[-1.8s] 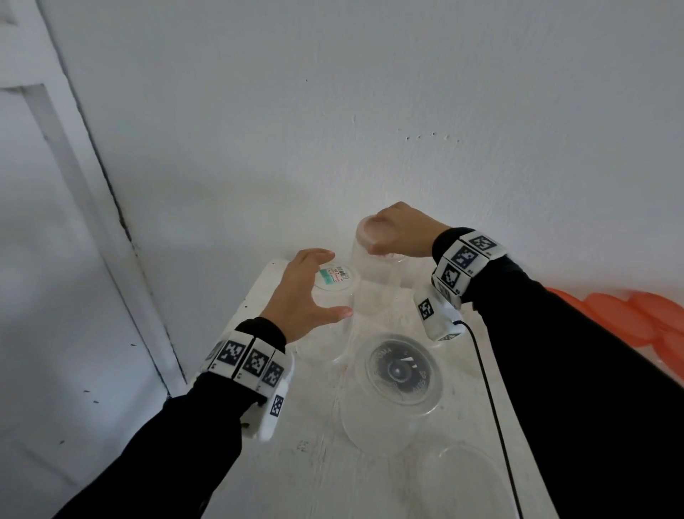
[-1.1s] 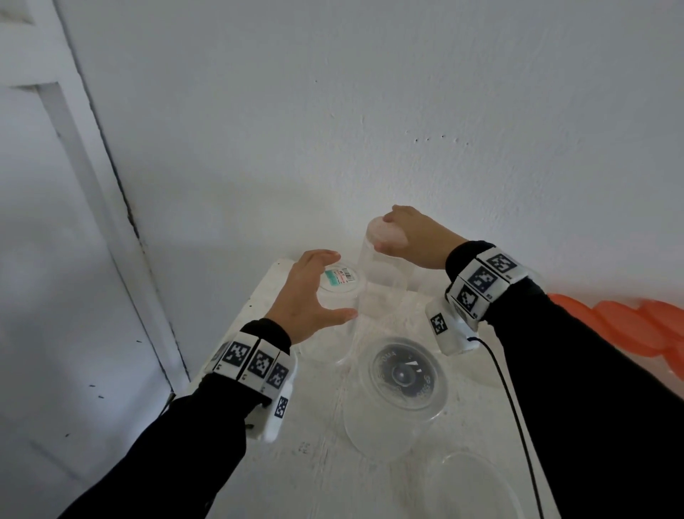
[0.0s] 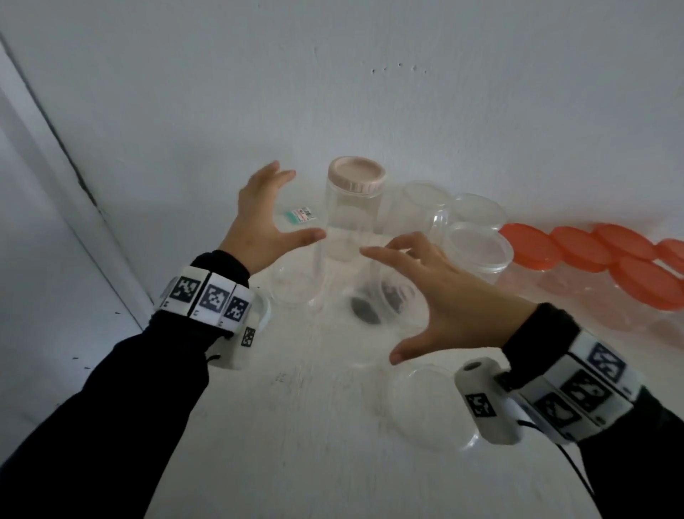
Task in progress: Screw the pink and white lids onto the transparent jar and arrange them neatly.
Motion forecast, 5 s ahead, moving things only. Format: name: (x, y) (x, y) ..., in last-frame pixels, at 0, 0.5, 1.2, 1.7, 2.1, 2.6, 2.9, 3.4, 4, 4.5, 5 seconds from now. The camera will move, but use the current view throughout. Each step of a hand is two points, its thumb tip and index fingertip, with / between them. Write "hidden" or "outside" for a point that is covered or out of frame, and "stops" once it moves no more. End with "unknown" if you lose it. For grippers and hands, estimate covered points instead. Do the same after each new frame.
wide clear plastic jar: (383, 310) (520, 317) (589, 351) (599, 363) (641, 396) (620, 422) (626, 429) (615, 427) (603, 425) stops
clear plastic lid: (431, 408) (431, 408) (443, 412) (490, 376) (557, 358) (655, 387) (680, 400) (658, 396) (643, 399) (646, 402) (637, 396)
left hand: (327, 232)/(296, 173) (446, 331)/(445, 314) (455, 466)/(472, 379) (528, 428)/(508, 333) (597, 409)/(564, 316) outside/(650, 342) outside/(679, 361) outside/(657, 339) (656, 465)/(589, 356) (652, 462)/(584, 357) (652, 461)/(588, 358)
right hand: (385, 365)/(357, 248) (546, 371)/(556, 276) (611, 414)/(624, 332) (636, 437)/(641, 346) (683, 454)/(652, 369) (653, 463)/(638, 380) (652, 463)/(649, 382) (669, 482)/(635, 364) (656, 450)/(591, 343) outside/(602, 381) (649, 447)/(596, 353)

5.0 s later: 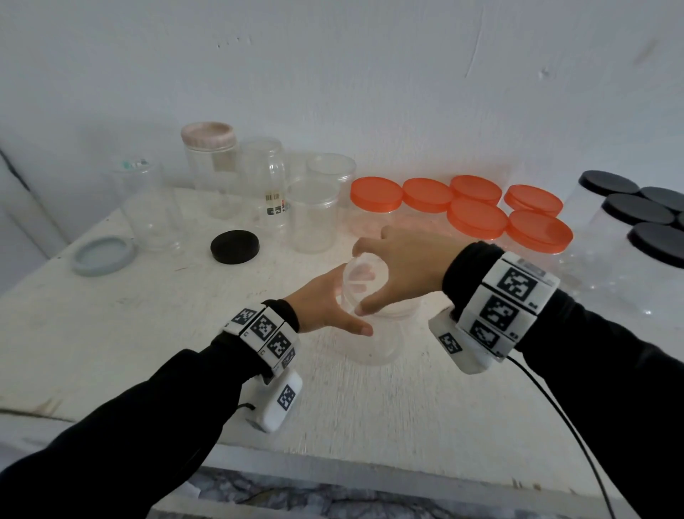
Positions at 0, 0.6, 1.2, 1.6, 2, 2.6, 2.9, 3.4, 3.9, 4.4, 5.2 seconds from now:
wide clear plastic jar: (374, 321) (373, 321) (375, 322) (375, 322) (374, 322) (374, 320) (357, 296) (327, 259) (327, 240) stops
clear plastic lid: (379, 285) (378, 288) (379, 289) (379, 288) (379, 288) (379, 285) (362, 263) (327, 226) (328, 209) stops
left hand: (378, 331)/(374, 268) (377, 332)/(373, 264) (384, 333)/(375, 266) (384, 334)/(374, 266) (381, 333)/(373, 268) (385, 335)/(372, 265) (360, 304)/(335, 249) (310, 240)/(305, 221) (311, 223)/(310, 206) (267, 232)/(268, 224) (248, 258)/(250, 228)
right hand: (356, 312)/(349, 252) (389, 326)/(336, 274) (382, 328)/(337, 265) (381, 322)/(335, 262) (366, 319)/(338, 257) (358, 312)/(352, 253) (354, 286)/(354, 244) (330, 243)/(321, 219) (329, 226)/(323, 204) (329, 224)/(324, 203) (322, 218)/(324, 203)

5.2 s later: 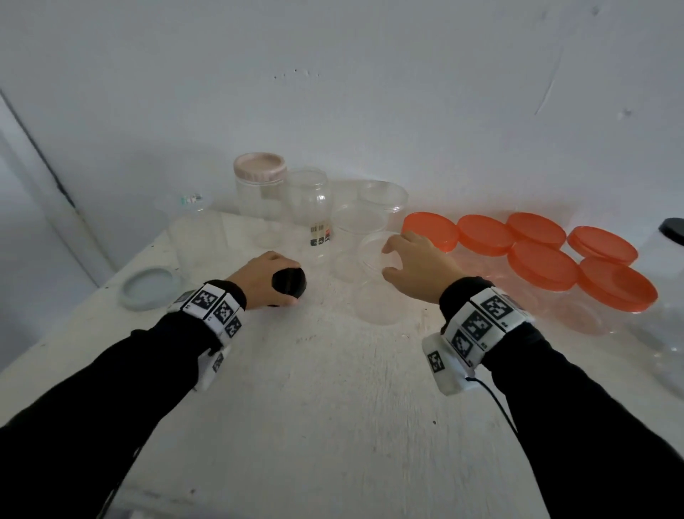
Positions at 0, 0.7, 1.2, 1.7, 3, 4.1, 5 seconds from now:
tall clear jar with teal sticker: (199, 241) (199, 241) (193, 237) (192, 232) (271, 261) (253, 279) (237, 279)
black lid: (286, 282) (21, 265) outside (21, 233) (91, 207) (180, 221) (165, 219)
left hand: (297, 300)/(298, 265) (78, 289)/(82, 240) (44, 272)/(52, 228) (70, 257)/(89, 216) (139, 231)/(156, 192) (217, 247)/(248, 214) (228, 271)/(237, 225)
right hand: (383, 267)/(383, 248) (173, 229)/(178, 182) (177, 238)/(150, 186) (193, 252)/(210, 204) (238, 301)/(272, 257) (232, 297)/(254, 272) (217, 251)/(185, 211)

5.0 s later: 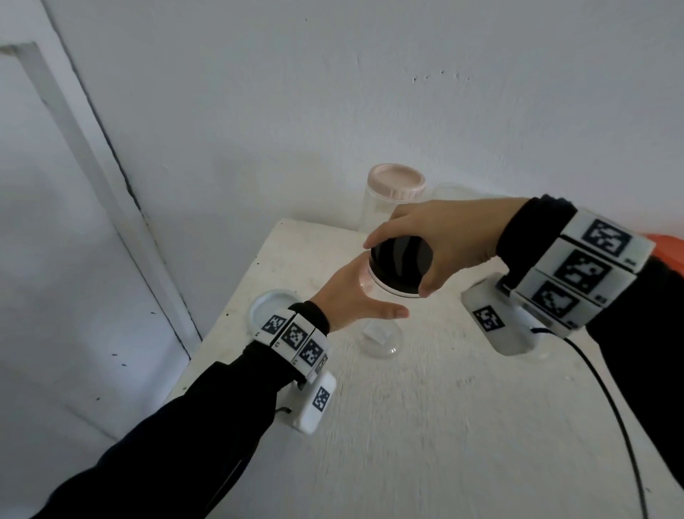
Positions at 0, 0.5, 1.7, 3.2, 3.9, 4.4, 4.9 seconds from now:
tall clear jar with teal sticker: (388, 312) (388, 313) (390, 318) (390, 323) stops
black lid: (402, 264) (402, 267) (407, 271) (406, 275) stops
right hand: (413, 292)/(361, 240) (421, 294)/(357, 259) (364, 281)/(413, 259) (399, 304)/(367, 257) (361, 285)/(390, 252) (367, 284)/(385, 250) (371, 293)/(391, 249)

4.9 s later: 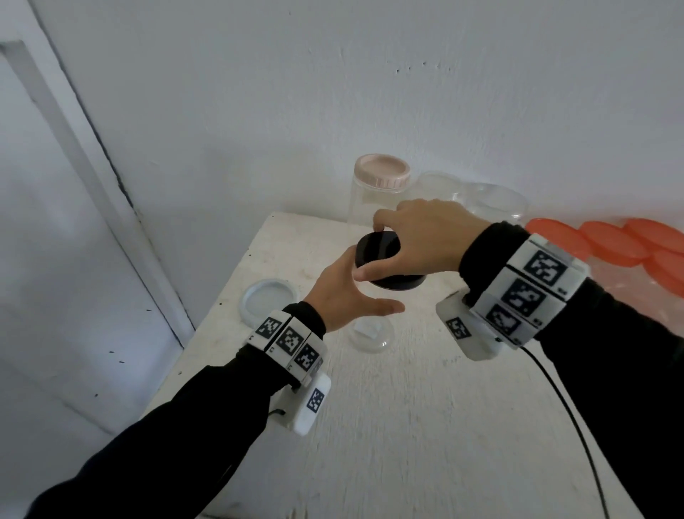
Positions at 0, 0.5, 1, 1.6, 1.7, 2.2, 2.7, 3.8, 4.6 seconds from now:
tall clear jar with teal sticker: (378, 307) (379, 309) (378, 310) (391, 321) (413, 330) (642, 415) outside outside hidden
black lid: (390, 261) (390, 263) (390, 264) (403, 275) (425, 284) (660, 363) outside outside hidden
left hand: (401, 302)/(380, 245) (403, 305)/(382, 247) (401, 307)/(384, 249) (425, 320)/(396, 261) (437, 333)/(410, 271) (591, 362)/(571, 316) (640, 324)/(583, 289) (575, 297)/(585, 281) (348, 325)/(319, 273)
right hand: (355, 274)/(376, 233) (366, 282)/(369, 235) (375, 289)/(356, 237) (385, 296)/(370, 248) (413, 309)/(388, 258) (655, 401)/(599, 324) outside outside (435, 238)/(437, 188)

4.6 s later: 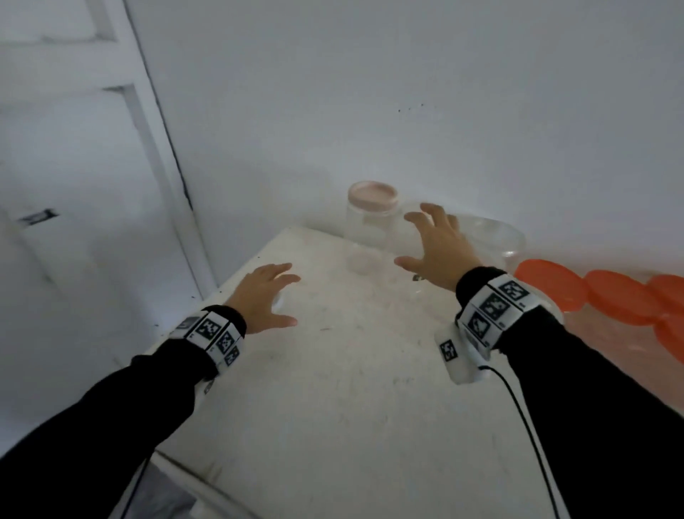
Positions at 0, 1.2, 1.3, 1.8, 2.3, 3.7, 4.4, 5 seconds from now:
greyish white lid: (273, 301) (266, 281) (268, 277) (257, 266) (255, 261) (351, 251) (345, 249) (340, 252)
clear jar with printed label: (422, 244) (376, 264) (359, 273) (349, 276) (356, 269) (345, 292) (331, 292) (326, 293)
left hand: (305, 325)/(299, 278) (271, 308)/(274, 258) (272, 302)/(274, 252) (254, 285)/(264, 238) (250, 280)/(258, 233) (339, 270)/(355, 217) (337, 291)/(330, 243) (327, 291)/(338, 249)
right hand: (396, 259)/(407, 215) (376, 295)/(396, 235) (371, 298)/(397, 246) (347, 319)/(381, 271) (332, 309)/(374, 270) (324, 327)/(357, 284) (319, 267)/(315, 215) (335, 272)/(301, 228)

